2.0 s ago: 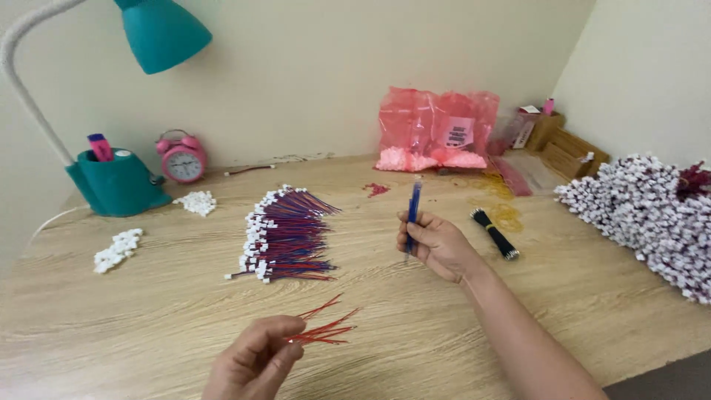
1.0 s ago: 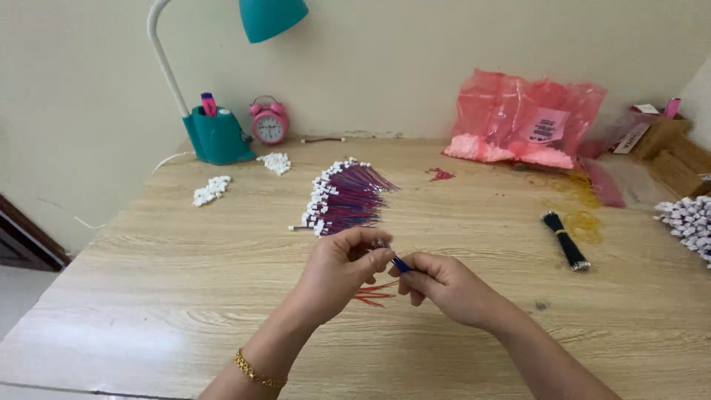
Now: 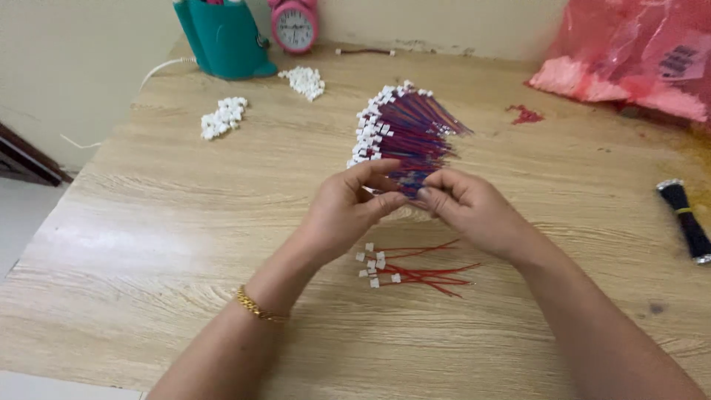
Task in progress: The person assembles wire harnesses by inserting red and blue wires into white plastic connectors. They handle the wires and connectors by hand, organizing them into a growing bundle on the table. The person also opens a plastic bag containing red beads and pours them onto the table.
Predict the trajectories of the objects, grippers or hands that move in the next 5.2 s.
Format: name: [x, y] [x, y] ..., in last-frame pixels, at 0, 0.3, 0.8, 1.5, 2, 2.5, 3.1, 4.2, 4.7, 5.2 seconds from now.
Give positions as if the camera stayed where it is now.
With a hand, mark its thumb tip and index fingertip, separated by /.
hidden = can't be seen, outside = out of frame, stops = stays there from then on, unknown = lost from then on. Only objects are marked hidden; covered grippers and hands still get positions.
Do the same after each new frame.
bundle of blue wires: [416, 191] [433, 192] [435, 194] [429, 190] [439, 171] [430, 177] [428, 179] [451, 135] [420, 179] [420, 183]
red wire with white connector: [413, 249] [414, 249] [400, 203] [400, 204] [411, 198] [399, 193] [397, 191] [421, 206] hidden hidden
red wire with white connector: hidden hidden [424, 255] [424, 255] [424, 255] [424, 255] [424, 255] [436, 252] [411, 203] [409, 204]
left hand: [405, 199]/[401, 165] [372, 250]/[375, 240] [387, 213]/[394, 200] [390, 202]/[394, 200] [388, 178]/[394, 168] [384, 182]/[391, 177] [385, 183]/[390, 178] [402, 259]/[389, 249] [393, 205]/[393, 193] [394, 191]/[393, 190]
right hand: [422, 191]/[416, 195] [411, 202]/[410, 198] [410, 201]/[411, 200] [410, 194]/[405, 195] [416, 181]/[415, 175] [410, 186]/[412, 183] [408, 186]/[411, 185] [446, 141]/[445, 149] [409, 181]/[407, 187] [403, 188]/[403, 192]

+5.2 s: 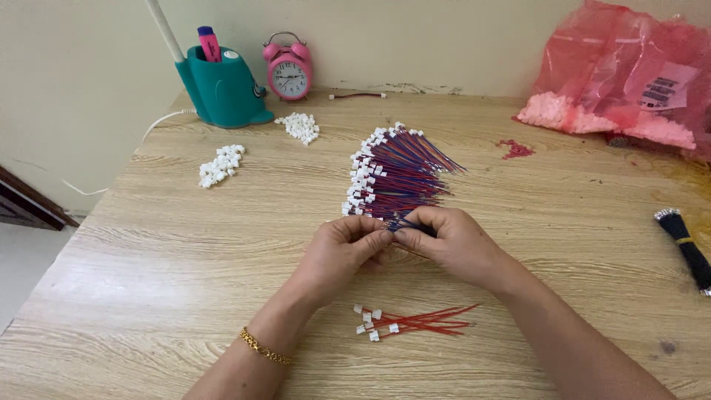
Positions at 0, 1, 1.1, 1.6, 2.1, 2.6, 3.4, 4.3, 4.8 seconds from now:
bundle of blue wires: [413, 226] [418, 227] [418, 227] [411, 230] [466, 170] [436, 181] [411, 231] [417, 228] [419, 228]
red wire with white connector: [404, 246] [388, 233] [388, 234] [390, 232] [410, 244] [400, 257] hidden hidden hidden
red wire with white connector: hidden hidden hidden hidden hidden hidden [393, 245] [386, 231] [388, 232]
left hand: [388, 234]/[388, 232] [378, 221]/[381, 215] [379, 222]/[382, 214] [383, 223]/[383, 214] [379, 223]/[378, 211] [393, 328]/[380, 318] [385, 235]/[385, 231] [378, 228]/[379, 214] [383, 233]/[380, 217]
right hand: [396, 232]/[397, 235] [401, 234]/[403, 236] [402, 234]/[403, 234] [396, 237]/[402, 239] [455, 168]/[445, 181] [430, 186]/[425, 195] [395, 233]/[391, 237] [400, 234]/[398, 235] [402, 232]/[404, 236]

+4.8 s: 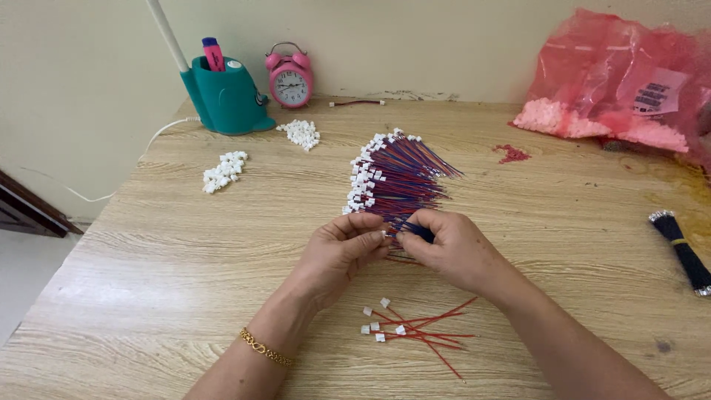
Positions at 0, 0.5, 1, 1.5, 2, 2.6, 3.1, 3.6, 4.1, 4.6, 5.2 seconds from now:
bundle of blue wires: [418, 231] [414, 233] [429, 197] [444, 189] [421, 232] [419, 232] [419, 232] [414, 233] [413, 234] [434, 195] [413, 229]
red wire with white connector: [388, 236] [389, 236] [405, 235] [405, 253] hidden hidden hidden hidden hidden hidden hidden
red wire with white connector: [423, 338] [423, 338] [423, 338] [426, 339] [401, 258] [388, 238] [390, 239] [390, 238] [393, 240] [405, 239] hidden
left hand: [382, 236]/[380, 221] [384, 236]/[382, 223] [380, 224]/[377, 211] [389, 308]/[394, 299] [388, 268]/[392, 257] [379, 239]/[384, 222] [380, 236]/[384, 221] [383, 236]/[385, 219] [389, 239]/[390, 223] [372, 238]/[379, 222] [366, 290]/[371, 285]
right hand: [401, 235]/[403, 239] [398, 238]/[403, 239] [417, 192]/[411, 202] [433, 190]/[426, 193] [400, 240]/[396, 247] [401, 242]/[401, 241] [401, 241]/[402, 241] [397, 239]/[401, 238] [398, 239]/[401, 238] [422, 198]/[416, 202] [399, 227]/[397, 228]

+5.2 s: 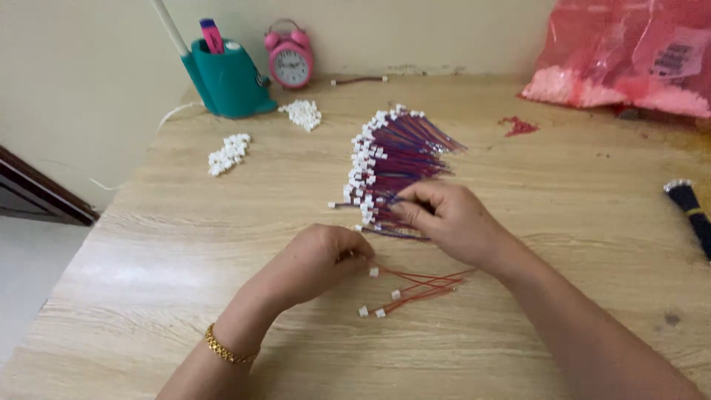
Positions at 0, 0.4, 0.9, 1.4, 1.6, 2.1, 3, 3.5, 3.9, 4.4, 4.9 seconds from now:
bundle of blue wires: [409, 202] [408, 202] [404, 205] [408, 198] [411, 206] [415, 208] [420, 174] [403, 200] [406, 213] [414, 208] [414, 206]
red wire with white connector: [409, 273] [395, 222] [389, 221] [390, 216] [390, 216] [387, 213] [404, 217] hidden hidden hidden hidden
red wire with white connector: [413, 280] [413, 280] [413, 280] [413, 280] [413, 280] [413, 280] [413, 280] [410, 263] [388, 223] [387, 217] [383, 212]
left hand: [364, 263]/[369, 259] [385, 216]/[389, 210] [380, 213]/[383, 210] [377, 209]/[383, 210] [378, 210]/[384, 208] [375, 210]/[385, 204] [376, 203]/[381, 195] [377, 253]/[377, 246] [380, 221]/[380, 214] [377, 214]/[383, 207] [372, 210]/[377, 197]
right hand: [395, 201]/[393, 202] [401, 208]/[397, 214] [396, 213]/[391, 214] [398, 205]/[391, 207] [394, 210]/[391, 211] [397, 213]/[397, 216] [410, 173]/[408, 179] [404, 200]/[399, 205] [393, 216]/[393, 220] [394, 215]/[394, 214] [393, 214]/[392, 211]

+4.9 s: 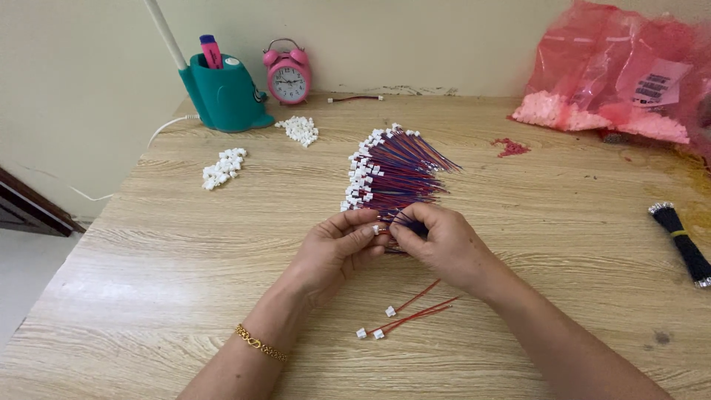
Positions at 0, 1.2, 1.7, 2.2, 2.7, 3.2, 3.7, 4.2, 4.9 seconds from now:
bundle of blue wires: [413, 226] [419, 195] [415, 223] [413, 225] [412, 227] [412, 226] [410, 227] [404, 229] [399, 217]
red wire with white connector: [383, 231] [395, 253] hidden hidden hidden hidden hidden hidden hidden
red wire with white connector: [414, 297] [425, 286] [421, 295] [390, 243] [384, 235] [383, 235] [385, 235] [385, 236] [387, 253]
left hand: [371, 229]/[376, 216] [402, 311]/[394, 297] [387, 292]/[383, 283] [379, 248]/[380, 237] [373, 234]/[376, 221] [375, 234]/[376, 219] [376, 234]/[377, 220] [384, 234]/[382, 220] [365, 341]/[361, 329]
right hand: [392, 233]/[391, 230] [419, 197]/[419, 204] [401, 227]/[400, 225] [396, 233]/[394, 229] [395, 241]/[394, 239] [394, 240]/[395, 239] [392, 237]/[397, 238] [391, 235]/[391, 233] [398, 218]/[401, 228]

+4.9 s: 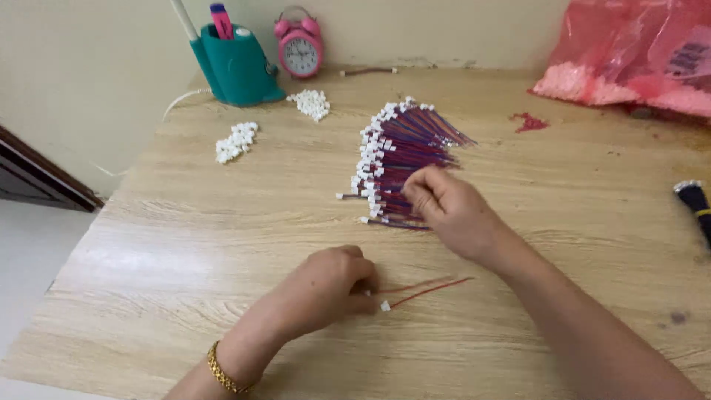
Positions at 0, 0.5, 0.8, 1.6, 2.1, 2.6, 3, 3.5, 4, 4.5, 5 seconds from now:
bundle of blue wires: [409, 189] [408, 195] [407, 199] [413, 193] [411, 193] [412, 200] [412, 201] [408, 203] [443, 151] [421, 187] [413, 192]
red wire with white connector: [409, 287] [398, 212] [398, 207] [395, 201] [387, 200] [392, 205] [393, 207] [396, 207] [407, 224] [407, 224] hidden
red wire with white connector: [424, 291] [424, 291] [424, 291] [424, 291] [424, 291] [424, 291] [424, 291] [424, 291] [424, 291] [439, 318] [407, 244]
left hand: [372, 309]/[369, 298] [386, 206]/[388, 202] [389, 207]/[392, 203] [379, 204]/[387, 195] [384, 203]/[384, 189] [383, 207]/[387, 198] [385, 208]/[387, 200] [391, 211]/[392, 202] [384, 303]/[398, 276] [382, 292]/[389, 291] [390, 246]/[395, 240]
right hand: [408, 190]/[411, 200] [408, 194]/[404, 200] [404, 199]/[399, 201] [406, 195]/[405, 192] [402, 196]/[403, 193] [403, 204]/[403, 204] [401, 209]/[403, 207] [400, 207]/[402, 210] [439, 160]/[439, 155] [416, 190]/[416, 196] [409, 194]/[405, 193]

